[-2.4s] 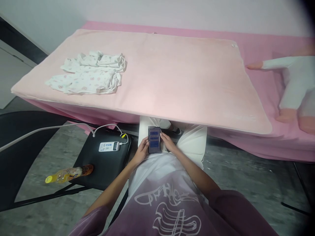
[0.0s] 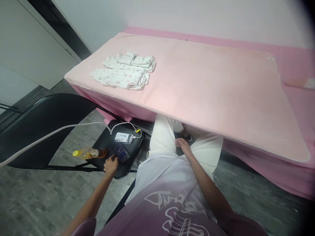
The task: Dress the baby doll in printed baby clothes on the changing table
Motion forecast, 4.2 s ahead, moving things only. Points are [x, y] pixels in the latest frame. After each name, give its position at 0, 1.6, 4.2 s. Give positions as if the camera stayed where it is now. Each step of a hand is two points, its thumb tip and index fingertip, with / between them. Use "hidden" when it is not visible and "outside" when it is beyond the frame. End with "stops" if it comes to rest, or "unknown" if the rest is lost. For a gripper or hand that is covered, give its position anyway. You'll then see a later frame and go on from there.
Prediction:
white printed baby shirt: [135, 61] [136, 60] [217, 81]
left hand: [121, 155]/[119, 154] [130, 49]/[127, 52] [193, 51]/[186, 52]

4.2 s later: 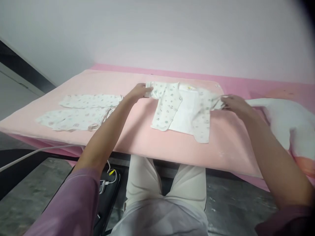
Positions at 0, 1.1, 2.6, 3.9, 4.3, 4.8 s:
white printed baby shirt: [183, 110] [178, 110] [177, 110] [176, 104] [176, 108] [174, 107]
left hand: [156, 90]/[151, 90] [160, 95]/[160, 92] [173, 95]/[175, 93] [171, 121]/[168, 118] [175, 121]/[171, 120] [151, 106]/[149, 109]

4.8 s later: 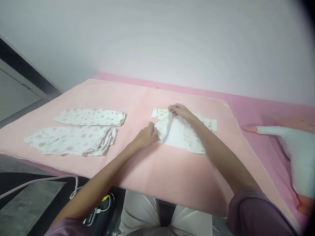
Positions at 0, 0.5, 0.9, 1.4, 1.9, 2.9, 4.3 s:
left hand: [156, 129]/[154, 132] [155, 124]/[151, 123] [152, 118]/[151, 119] [163, 130]/[163, 120] [164, 136]/[164, 124] [201, 110]/[201, 113] unknown
right hand: [171, 108]/[172, 111] [165, 127]/[164, 119] [173, 111]/[170, 109] [173, 109]/[171, 106] [174, 112]/[175, 104] [226, 140]/[227, 142] [210, 125]/[216, 124]

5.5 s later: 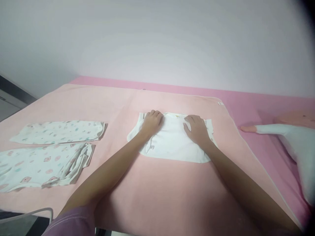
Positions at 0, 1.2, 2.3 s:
white printed baby shirt: [173, 136] [178, 143] [178, 143]
left hand: [162, 118]/[164, 117] outside [140, 200]/[142, 193]
right hand: [185, 123]/[183, 117] outside/[195, 234] [203, 226]/outside

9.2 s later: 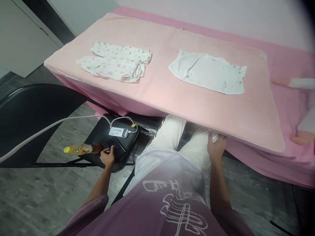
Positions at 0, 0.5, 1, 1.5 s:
left hand: [113, 146]/[109, 150] [107, 143]/[109, 148] [109, 144]/[107, 147] [111, 144]/[111, 148]
right hand: [211, 133]/[220, 130] [212, 133]/[220, 130] [210, 133]/[219, 130] [207, 139]/[221, 134]

